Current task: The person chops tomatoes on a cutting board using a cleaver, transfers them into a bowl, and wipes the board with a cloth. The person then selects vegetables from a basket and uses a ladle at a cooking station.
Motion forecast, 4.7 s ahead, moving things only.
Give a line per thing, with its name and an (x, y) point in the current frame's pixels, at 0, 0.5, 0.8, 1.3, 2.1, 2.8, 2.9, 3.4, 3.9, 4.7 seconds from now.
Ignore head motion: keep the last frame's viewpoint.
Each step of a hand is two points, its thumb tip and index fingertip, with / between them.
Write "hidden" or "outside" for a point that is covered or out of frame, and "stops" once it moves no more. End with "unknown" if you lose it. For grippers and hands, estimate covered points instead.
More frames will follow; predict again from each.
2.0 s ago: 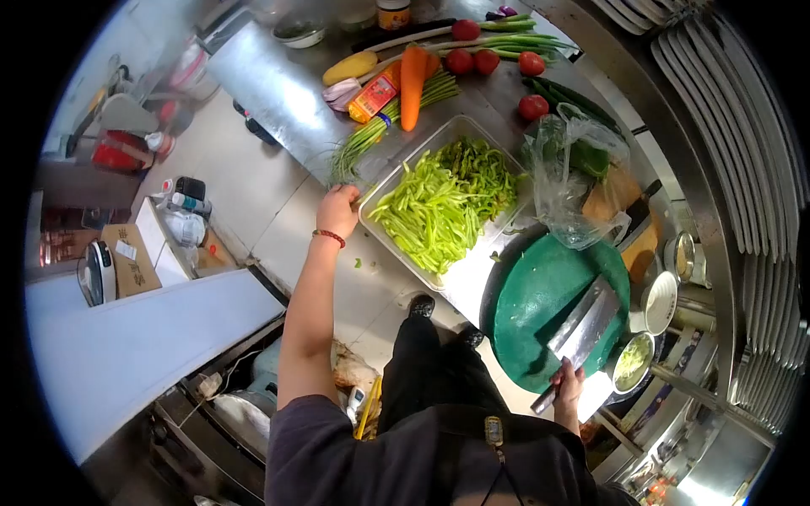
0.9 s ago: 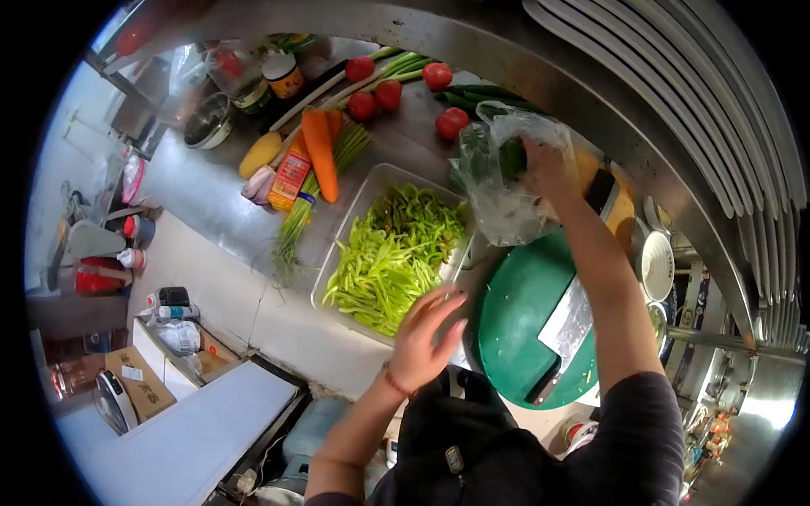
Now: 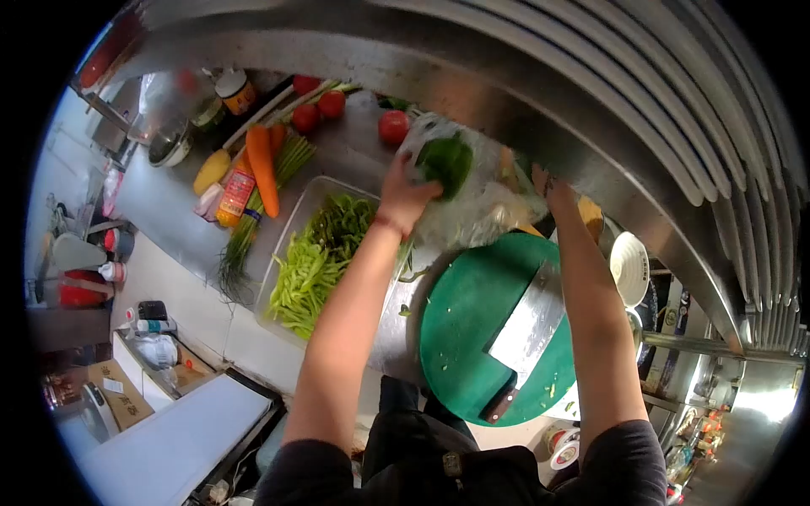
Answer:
clear plastic bag: (471, 190) (480, 301) (492, 334) (464, 366) (707, 409) (640, 311) stops
long green bell pepper: (523, 171) (487, 158) stops
green bell pepper: (444, 163) (413, 252) (438, 340) (445, 173) (456, 189) stops
green vegetable scraps: (411, 273) (411, 273) (411, 273) (411, 273) (411, 273) (411, 273) (411, 273) (410, 256) (333, 342) hidden
left hand: (436, 189)/(414, 153) (424, 286)/(375, 228) (441, 364)/(397, 288) (409, 402)/(413, 368) (563, 453)/(571, 418) (400, 420)/(395, 405) (372, 388)/(374, 376) (369, 376)/(379, 378) (320, 327)/(344, 328) (266, 167)/(257, 149)
right hand: (539, 174)/(547, 166) (680, 406)/(707, 382) (454, 349)/(426, 321) (438, 202)/(462, 157) (701, 443)/(707, 441) (571, 382)/(573, 378) (508, 373)/(506, 368) (410, 284)/(412, 266) (326, 360)/(322, 354) (396, 300)/(399, 273)

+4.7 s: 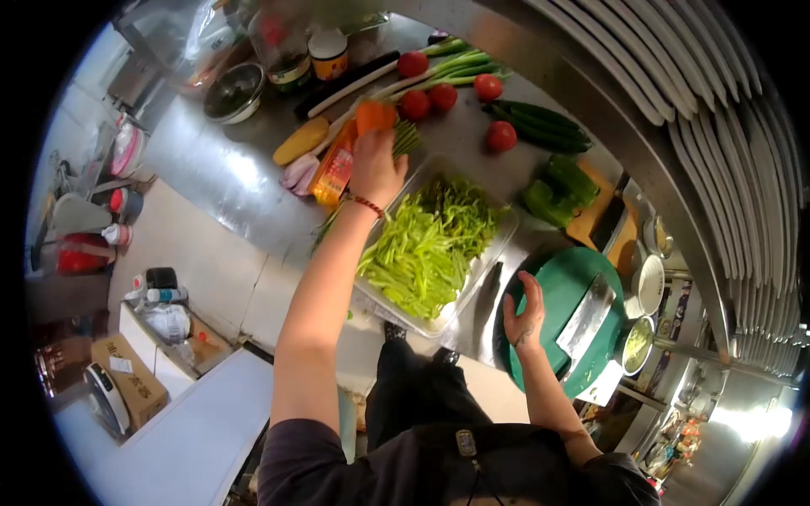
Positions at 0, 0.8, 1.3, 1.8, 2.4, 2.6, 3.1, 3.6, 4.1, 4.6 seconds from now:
steel cleaver with wooden handle: (583, 324) (583, 324) (583, 324) (583, 324) (583, 324) (583, 324) (583, 324) (583, 324) (602, 358) (596, 392)
red tomato: (500, 137) (497, 135) (602, 305) (597, 303) (597, 303) (597, 303) (597, 303) (597, 303) (599, 316) (581, 356)
red tomato: (442, 97) (443, 101) (577, 282) (567, 298) stops
red tomato: (487, 87) (487, 87) (487, 87) (487, 87) (480, 97) (508, 140) (633, 282) (608, 267) stops
red tomato: (413, 65) (413, 65) (413, 65) (413, 65) (415, 55) (457, 122) (553, 357) (545, 329) stops
left hand: (402, 154)/(393, 132) (435, 105)/(452, 95) (574, 282)/(593, 273) (482, 99)/(487, 72) (433, 77)/(419, 46) (463, 127)/(462, 100) (567, 377)/(566, 340) (613, 334)/(616, 309) (598, 327)/(612, 309) (583, 368)/(590, 350)
right hand: (513, 297)/(522, 276) (486, 149)/(501, 121) (586, 307)/(615, 290) (594, 203)/(614, 174) (482, 105)/(479, 83) (500, 151)/(499, 117) (626, 289)/(642, 272) (582, 366)/(608, 344) (594, 399)/(596, 391) (586, 444)/(598, 431)

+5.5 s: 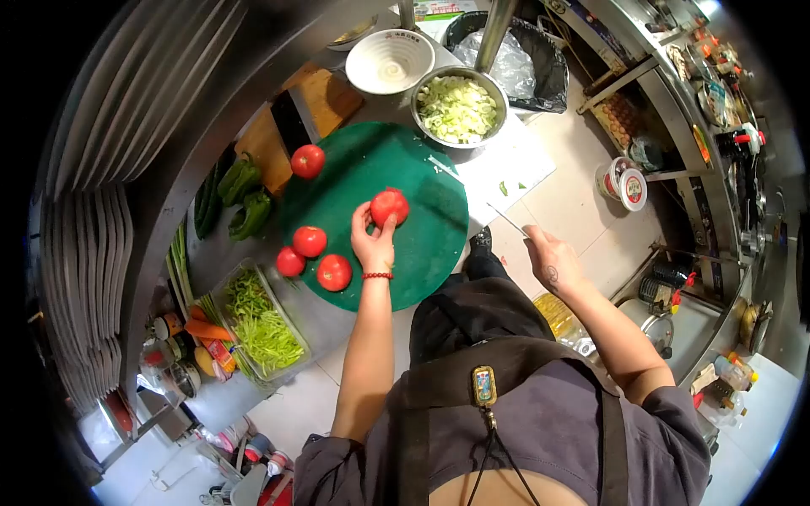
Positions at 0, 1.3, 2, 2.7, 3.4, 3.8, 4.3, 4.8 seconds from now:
steel cleaver with wooden handle: (487, 205) (635, 128) (441, 198) (401, 184) (389, 224) (408, 192) (393, 220) (460, 210)
left hand: (393, 214)/(372, 203) (586, 94)/(586, 73) (391, 214)/(374, 203) (382, 225)/(372, 219) (380, 240)/(377, 231) (398, 232)/(390, 222) (394, 243)/(393, 239) (384, 157)/(374, 147)
right hand: (530, 247)/(529, 233) (682, 176)/(672, 146) (508, 235)/(501, 215) (462, 217)/(456, 205) (454, 250)/(446, 236) (449, 231)/(453, 215) (452, 258)/(450, 246) (500, 263)/(503, 247)

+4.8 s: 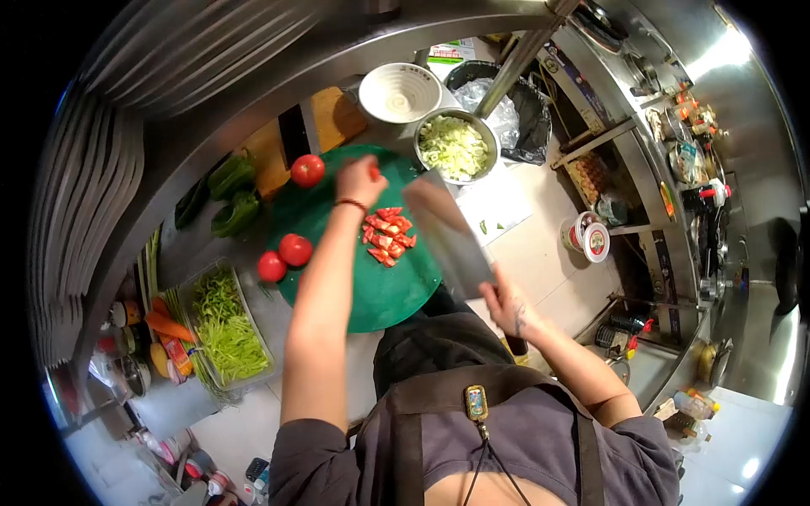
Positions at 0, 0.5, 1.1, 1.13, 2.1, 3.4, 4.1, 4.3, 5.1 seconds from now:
steel cleaver with wooden handle: (449, 238) (404, 220) (379, 243) (380, 249) (375, 238) (374, 268) (361, 283) (361, 287) (391, 281)
red tomato: (387, 235) (369, 237) (384, 230) (385, 231) (393, 222) stops
red tomato: (315, 284) (315, 284) (315, 284) (315, 284) (315, 284) (354, 277) (357, 274) (357, 275) (359, 265)
left hand: (383, 180)/(375, 169) (360, 239)/(355, 236) (360, 256)/(356, 257) (362, 257)/(358, 257) (262, 316)/(263, 315) (347, 300)/(346, 292) (349, 302)/(351, 295) (352, 301)/(355, 292) (375, 297)/(371, 293)
right hand: (484, 288)/(487, 274) (449, 262)/(452, 247) (426, 281)/(431, 270) (427, 283)/(431, 272) (417, 273)/(420, 256) (441, 296)/(430, 280) (432, 298)/(424, 287) (429, 304)/(421, 293) (435, 296)/(424, 283)

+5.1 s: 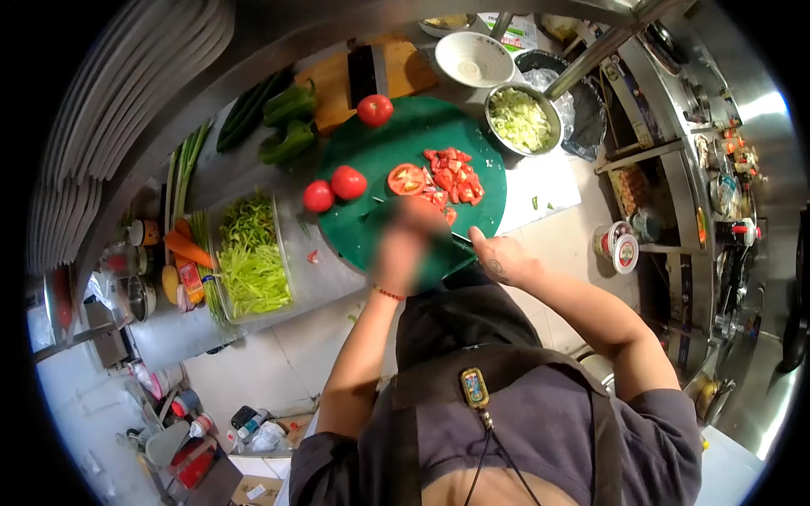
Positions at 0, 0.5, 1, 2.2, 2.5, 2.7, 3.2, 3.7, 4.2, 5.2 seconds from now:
steel cleaver with wooden handle: (445, 230) (468, 189) (427, 200) (413, 220) (407, 229) (404, 227) (399, 237) (404, 239) (435, 197) (413, 253)
red tomato: (415, 209) (408, 182) (361, 243) (401, 227) (395, 239) (399, 239) (397, 243) (400, 241) (404, 213) hidden
left hand: (428, 242)/(425, 237) (421, 202)/(417, 180) (374, 245)/(360, 227) (395, 232)/(389, 228) (391, 243)/(384, 239) (388, 245)/(384, 245) (388, 257)/(386, 258) (394, 254)/(393, 257) (391, 225)/(391, 213) (342, 193)/(356, 167)
right hand: (486, 254)/(478, 239) (511, 247)/(513, 226) (470, 243)/(470, 228) (463, 261)/(466, 246) (464, 266)/(460, 251) (468, 269)/(459, 250) (464, 274)/(455, 257) (462, 275)/(459, 262) (482, 246)/(488, 228) (467, 280)/(466, 265)

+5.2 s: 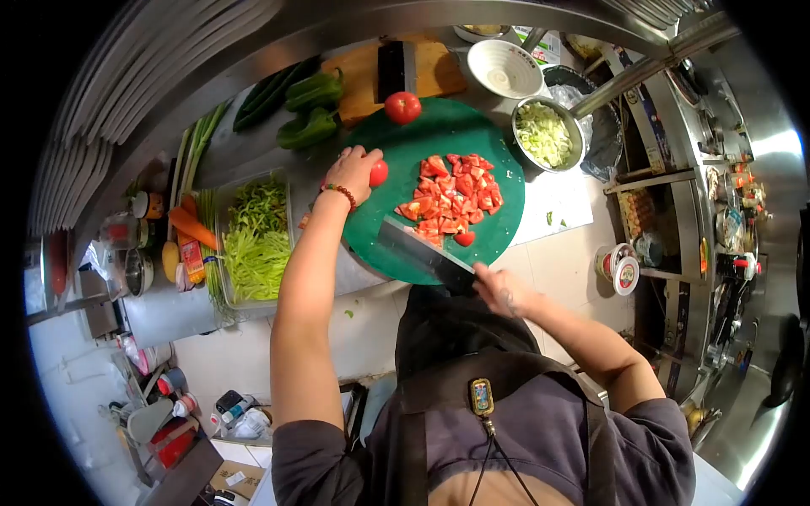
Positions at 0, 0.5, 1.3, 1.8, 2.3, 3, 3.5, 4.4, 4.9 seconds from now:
steel cleaver with wooden handle: (429, 256) (445, 205) (400, 218) (403, 229) (439, 219) (418, 217) (466, 188) (416, 219) (411, 202)
red tomato: (373, 172) (401, 214) (404, 219) (407, 222) (419, 227) (420, 228) (389, 158) (374, 244) (406, 223)
left hand: (362, 187)/(379, 163) (401, 231)/(394, 209) (393, 245)/(393, 234) (396, 247)/(397, 239) (424, 245)/(415, 228) (418, 250)/(415, 243) (384, 168)/(380, 149) (373, 246)/(358, 236) (398, 227)/(393, 225)
right hand: (480, 288)/(481, 274) (496, 245)/(498, 231) (469, 248)/(460, 231) (472, 261)/(463, 243) (500, 258)/(494, 243) (487, 259)/(478, 238) (503, 246)/(511, 224) (463, 255)/(464, 238) (458, 251)/(462, 237)

